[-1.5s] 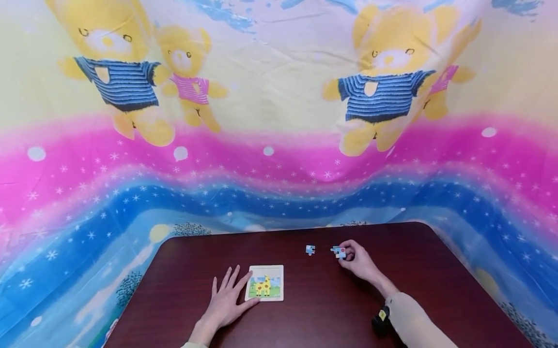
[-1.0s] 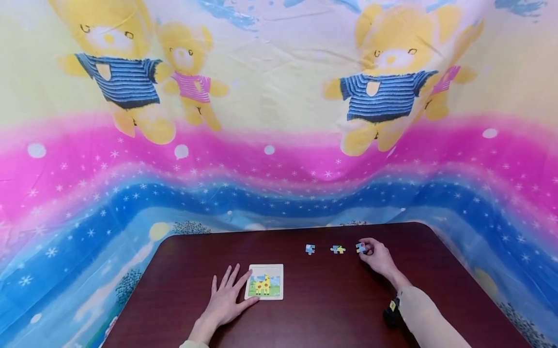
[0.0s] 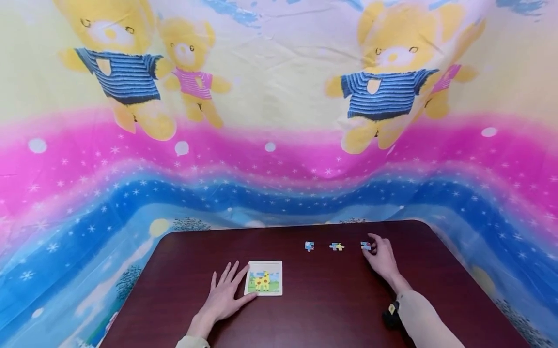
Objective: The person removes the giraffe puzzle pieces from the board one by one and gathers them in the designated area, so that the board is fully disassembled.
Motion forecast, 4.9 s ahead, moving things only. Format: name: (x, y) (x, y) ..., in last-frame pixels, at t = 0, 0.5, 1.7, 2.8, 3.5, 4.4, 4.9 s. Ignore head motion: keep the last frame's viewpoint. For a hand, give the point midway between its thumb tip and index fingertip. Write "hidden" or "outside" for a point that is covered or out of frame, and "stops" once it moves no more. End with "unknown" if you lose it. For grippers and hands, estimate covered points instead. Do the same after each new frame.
blue, green and yellow puzzle piece: (254, 278) (254, 278) (254, 277) (259, 275) (292, 266) (310, 274) (310, 275)
right hand: (368, 243) (285, 269) (259, 280) (260, 273) (294, 267) (313, 275) (313, 277)

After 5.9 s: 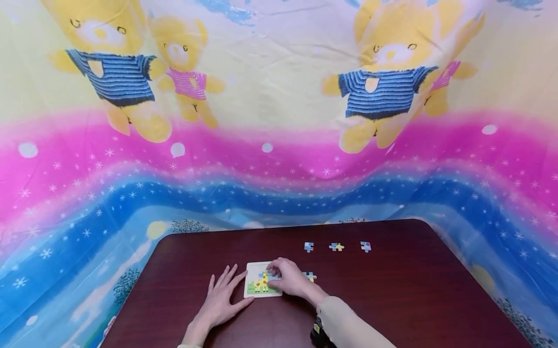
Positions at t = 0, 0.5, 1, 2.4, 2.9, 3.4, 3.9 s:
yellow giraffe body puzzle piece: (263, 279) (264, 279) (265, 278) (288, 271) (320, 272) (339, 273) (340, 274)
right hand: (269, 279) (265, 281) (264, 279) (290, 274) (322, 274) (340, 276) (341, 274)

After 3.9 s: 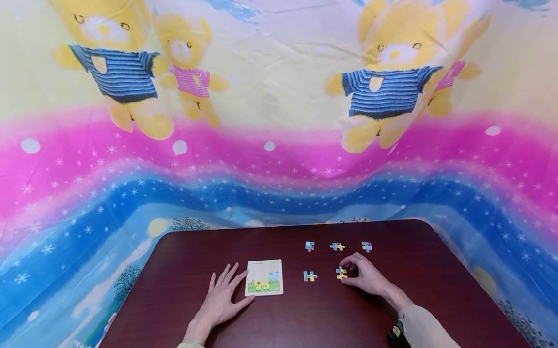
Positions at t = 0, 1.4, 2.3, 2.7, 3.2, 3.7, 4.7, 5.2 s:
light blue puzzle piece: (275, 276) (274, 277) (274, 276) (274, 276) (291, 268) (331, 268) (375, 274) (375, 275)
right hand: (342, 274) (277, 280) (275, 278) (275, 278) (295, 271) (334, 269) (380, 275) (351, 267)

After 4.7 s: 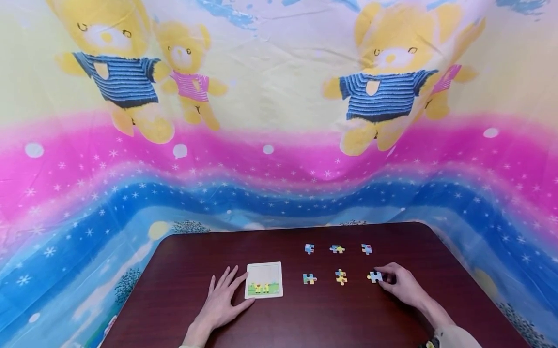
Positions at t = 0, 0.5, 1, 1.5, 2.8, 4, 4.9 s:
right hand: (380, 278) (351, 270) (294, 278) (261, 290) stops

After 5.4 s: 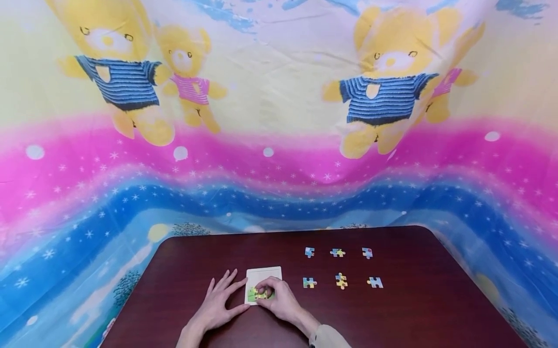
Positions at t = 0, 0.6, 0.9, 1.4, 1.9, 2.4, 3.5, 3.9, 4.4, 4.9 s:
green corner puzzle piece with yellow edge: (253, 296) (253, 295) (253, 296) (253, 297) (254, 297) (253, 293) (311, 319) (312, 322) stops
right hand: (258, 297) (258, 298) (258, 299) (257, 300) (256, 301) (258, 296) (316, 324) (316, 325) (290, 300) (268, 299)

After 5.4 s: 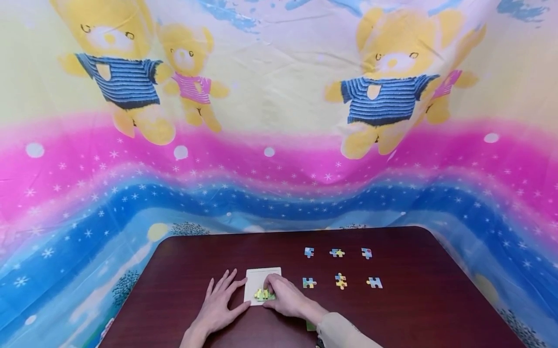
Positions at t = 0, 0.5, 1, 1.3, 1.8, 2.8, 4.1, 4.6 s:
green giraffe legs puzzle piece: (262, 294) (262, 295) (273, 293) (295, 297) (329, 310) (349, 324) hidden hidden
right hand: (266, 299) (266, 300) (277, 299) (299, 301) (334, 314) (350, 318) (272, 297) (274, 299)

